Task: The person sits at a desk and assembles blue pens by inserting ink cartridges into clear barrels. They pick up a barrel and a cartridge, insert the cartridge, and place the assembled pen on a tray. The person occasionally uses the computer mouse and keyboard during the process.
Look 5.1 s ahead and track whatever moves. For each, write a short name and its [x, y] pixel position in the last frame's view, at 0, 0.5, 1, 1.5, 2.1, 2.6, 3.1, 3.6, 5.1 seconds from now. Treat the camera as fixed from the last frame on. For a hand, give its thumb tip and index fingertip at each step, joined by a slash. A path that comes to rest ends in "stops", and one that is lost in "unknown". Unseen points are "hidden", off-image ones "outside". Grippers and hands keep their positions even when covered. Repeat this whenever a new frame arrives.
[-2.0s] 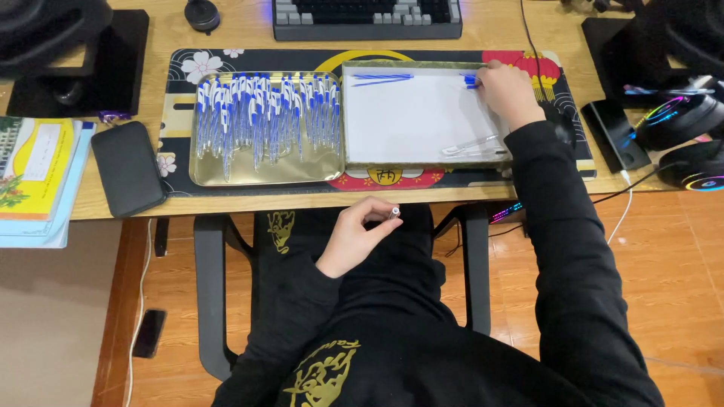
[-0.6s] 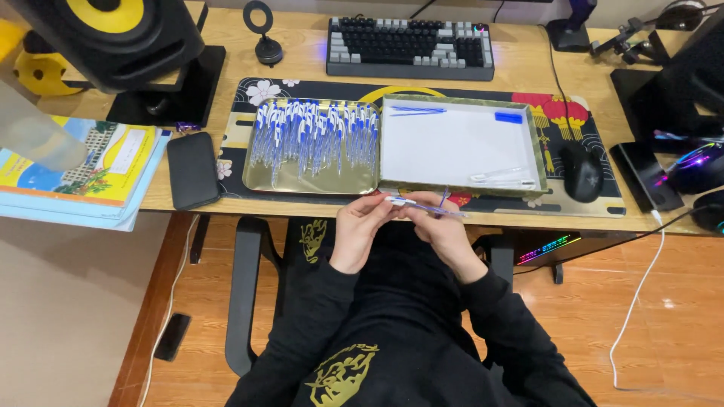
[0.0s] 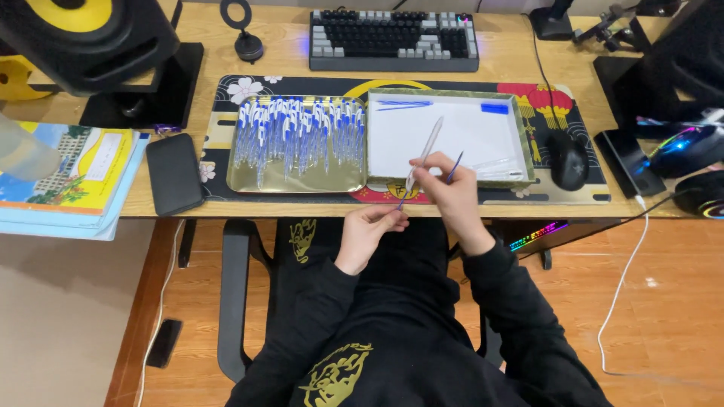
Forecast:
clear pen barrel with white clip: [425, 153] [491, 165] stops
thin blue ink cartridge: [455, 167] [515, 123] [497, 141] [484, 141] [429, 119] [391, 152] [397, 148] [411, 95] [426, 91]
thin blue ink cartridge: [403, 201] [410, 183] [410, 181] [412, 181] [374, 160] [375, 161] [370, 163] [396, 104] hidden
left hand: [399, 213]/[401, 207] [397, 208]/[400, 205] [397, 208]/[399, 206] [399, 209]/[401, 207] [370, 193]/[371, 191] [371, 193]/[372, 192] [368, 193]/[375, 193] [375, 198]/[385, 195] [393, 204]/[402, 205]
right hand: [414, 171]/[412, 159] [501, 138]/[499, 131] [496, 154]/[492, 153] [457, 149]/[441, 128] [409, 139]/[403, 131] [380, 176]/[379, 171] [375, 155]/[366, 154] [411, 104]/[413, 106] [433, 103]/[437, 107]

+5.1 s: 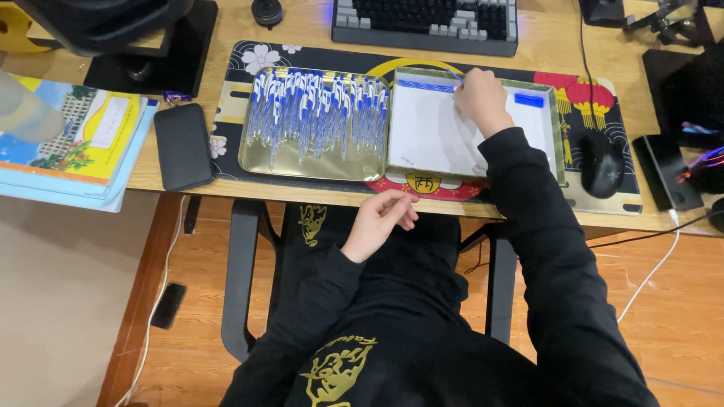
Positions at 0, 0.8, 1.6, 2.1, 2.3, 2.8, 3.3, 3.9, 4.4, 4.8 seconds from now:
clear pen barrel with white clip: hidden hidden hidden [366, 126] [408, 183] [413, 206] [425, 227] [424, 225] [425, 231] [429, 231]
thin blue ink cartridge: [455, 75] [442, 101] [436, 145] [452, 154] [476, 172] [483, 200] [490, 228] [466, 210] [470, 218] [473, 220]
small blue pen plunger: hidden hidden hidden hidden hidden [429, 195] [437, 217] [437, 219] [440, 225] [442, 224]
black computer mouse: [602, 165] [602, 165] [602, 165] [602, 165] [602, 165] [602, 165] [602, 165] [599, 153] [587, 154] [579, 154]
left hand: [410, 201]/[419, 202] [363, 131]/[362, 127] [338, 130]/[336, 130] [349, 141]/[347, 136] [388, 194]/[395, 183] [418, 214]/[418, 198] [442, 237]/[448, 221] [438, 233]/[431, 237] [439, 239]/[431, 243] [443, 239]/[434, 245]
right hand: [461, 89]/[465, 94] [442, 109]/[442, 118] [430, 148]/[420, 146] [443, 158]/[431, 143] [451, 173]/[438, 163] [486, 189]/[456, 185] [491, 217]/[474, 231] [596, 151]/[620, 136] [581, 159]/[604, 138] [566, 160]/[576, 135]

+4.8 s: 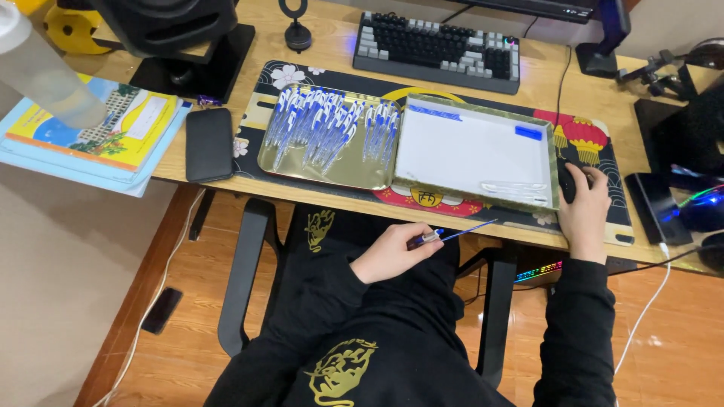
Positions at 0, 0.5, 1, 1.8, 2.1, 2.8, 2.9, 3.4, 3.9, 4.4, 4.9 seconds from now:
clear pen barrel with white clip: [428, 237] [424, 233] [423, 231] [412, 219] [421, 229] [416, 227] [416, 226] [414, 224] stops
thin blue ink cartridge: [468, 230] [466, 226] [466, 233] [447, 244] [455, 234] [441, 230] [442, 230] [441, 226] [436, 220] [438, 213] [435, 212]
small blue pen plunger: [440, 232] [437, 226] [431, 223] [397, 189] [415, 204] [406, 193] [404, 191] [401, 189] [393, 189] stops
black computer mouse: [570, 182] [583, 181] [585, 192] [585, 192] [585, 192] [575, 179] [578, 179] [580, 180] [577, 179] [576, 178] [583, 184]
left hand: [440, 245]/[431, 251] [438, 239]/[430, 248] [436, 235]/[436, 242] [406, 206]/[415, 194] [421, 219]/[425, 208] [415, 215]/[422, 208] [414, 213]/[421, 203] [410, 211]/[410, 191] [405, 210]/[399, 193] stops
right hand: [558, 188]/[568, 166] [576, 182]/[602, 168] [449, 232]/[439, 229] [433, 229]/[426, 223] [440, 227]/[432, 220] [564, 184]/[589, 165] [569, 186]/[593, 167] [572, 185]/[597, 170] [567, 185]/[590, 167] [567, 185]/[589, 166] [579, 176]/[599, 166]

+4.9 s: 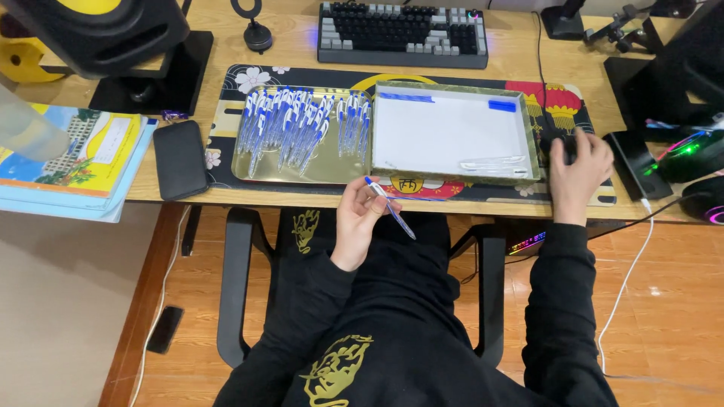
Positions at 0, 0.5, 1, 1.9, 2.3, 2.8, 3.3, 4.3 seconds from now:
clear pen barrel with white clip: [393, 210] [410, 237] [402, 230] [402, 225] [401, 222] [402, 227] [400, 227] [393, 218]
thin blue ink cartridge: [416, 198] [436, 252] [426, 249] [426, 234] [427, 231] [430, 233] [429, 232] [417, 207]
small blue pen plunger: [368, 180] [410, 205] [410, 192] [496, 114] stops
black computer mouse: [561, 150] [574, 152] [574, 152] [574, 152] [566, 141] [557, 129] [561, 136] [545, 148]
left hand: [384, 197]/[378, 181] [413, 224]/[416, 204] [404, 217]/[409, 195] [403, 209]/[408, 192] [403, 206]/[409, 190] [404, 210]/[409, 190] [401, 209]/[407, 190] [386, 197]/[384, 177]
right hand: [558, 142]/[577, 129] [416, 204]/[408, 200] [408, 186]/[403, 189] [498, 117]/[494, 115] [527, 95]/[532, 101] [543, 141]/[559, 128] [551, 144]/[570, 134] [540, 149]/[553, 135]

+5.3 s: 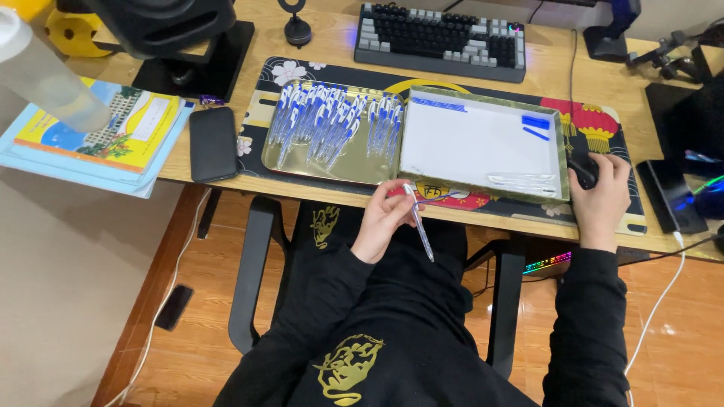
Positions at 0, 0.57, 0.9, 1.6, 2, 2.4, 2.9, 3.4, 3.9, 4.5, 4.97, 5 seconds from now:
clear pen barrel with white clip: [420, 223] [409, 214] [410, 214] [426, 228] [427, 228] [428, 231] [422, 231] [460, 196] [545, 121] [539, 129] [520, 154] [519, 154]
thin blue ink cartridge: [439, 199] [411, 172] [411, 174] [455, 217] [460, 221] [450, 216] [435, 218] [475, 202] [586, 134] [568, 116] [522, 134] [519, 133]
thin blue ink cartridge: hidden hidden hidden hidden hidden hidden hidden [433, 211] [438, 195] [437, 188] stops
black computer mouse: [584, 171] [593, 171] [591, 169] [582, 173] [596, 183] stops
left hand: [411, 199]/[411, 185] [400, 193]/[403, 186] [399, 192]/[401, 181] [423, 214]/[413, 194] [425, 214]/[416, 194] [420, 209]/[411, 188] [403, 198]/[406, 193] [427, 214]/[433, 208] [423, 214]/[429, 210] [422, 210]/[428, 208] stops
right hand: [573, 172]/[591, 157] [584, 170]/[604, 160] [583, 172]/[612, 165] [571, 172]/[582, 162] [618, 162]/[628, 152] [442, 233]/[440, 200] [455, 219]/[445, 216] [452, 192]/[451, 191] [535, 117]/[529, 110] [536, 120]/[534, 125] [511, 143]/[508, 143] [509, 144]/[506, 145]

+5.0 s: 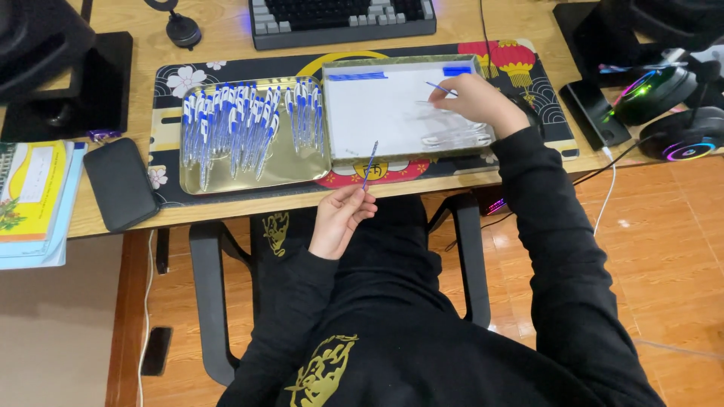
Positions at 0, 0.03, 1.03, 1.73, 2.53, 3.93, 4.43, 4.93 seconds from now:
clear pen barrel with white clip: [443, 112] [443, 111] [426, 72] [393, 168] [455, 125] [450, 125] [450, 125] hidden
thin blue ink cartridge: [442, 89] [440, 89] [449, 70] [408, 144] [469, 109] [354, 132] [344, 162] [351, 74]
thin blue ink cartridge: [370, 165] [369, 165] [352, 171] [373, 184] [361, 171] [332, 151] [314, 168] [352, 88]
left hand: [362, 193]/[368, 188] [362, 193]/[368, 187] [358, 191]/[361, 194] [361, 192]/[368, 186] [358, 187]/[362, 185] [330, 179]/[334, 174] [329, 181]/[335, 178] [321, 177]/[335, 170]
right hand: [434, 102]/[432, 102] [432, 103]/[430, 104] [423, 72]/[425, 71] [395, 171]/[384, 162] [463, 119]/[466, 117] [346, 153]/[347, 150] [321, 176]/[308, 172] [368, 86]/[369, 87]

